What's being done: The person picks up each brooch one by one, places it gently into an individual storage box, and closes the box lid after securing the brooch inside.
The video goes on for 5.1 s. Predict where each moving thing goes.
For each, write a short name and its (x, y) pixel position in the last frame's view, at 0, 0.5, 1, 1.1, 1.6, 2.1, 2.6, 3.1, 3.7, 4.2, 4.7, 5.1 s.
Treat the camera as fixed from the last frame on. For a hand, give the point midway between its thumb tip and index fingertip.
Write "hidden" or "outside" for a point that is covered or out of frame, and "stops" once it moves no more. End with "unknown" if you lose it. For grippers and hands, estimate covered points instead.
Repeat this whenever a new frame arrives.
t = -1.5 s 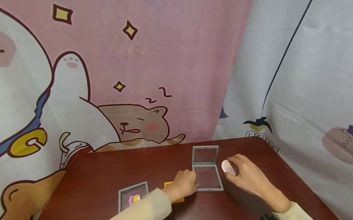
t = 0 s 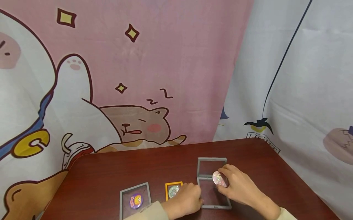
grey hinged storage box with clear lid: (212, 185) (214, 189) (215, 191) (215, 191) (215, 191) (215, 191) (215, 191) (215, 190) (216, 193) (216, 195) (216, 198) (217, 199)
round pink glittery brooch: (220, 179) (218, 187) (216, 194) (215, 195) stops
left hand: (204, 203) (205, 207) (206, 211) stops
right hand: (223, 179) (221, 186) (219, 195) (218, 196) (217, 197) (218, 194) (227, 175) (230, 164) (233, 170) (235, 177) (237, 190) (238, 199)

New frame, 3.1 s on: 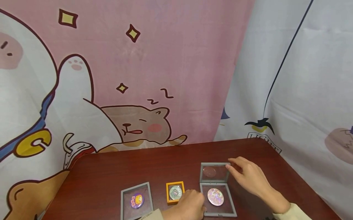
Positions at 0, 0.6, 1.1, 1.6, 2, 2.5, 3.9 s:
grey hinged storage box with clear lid: (216, 190) (216, 192) (217, 195) (217, 198) stops
right hand: (231, 164) (234, 170) (236, 177) (237, 190) (239, 199) (238, 208) (240, 214)

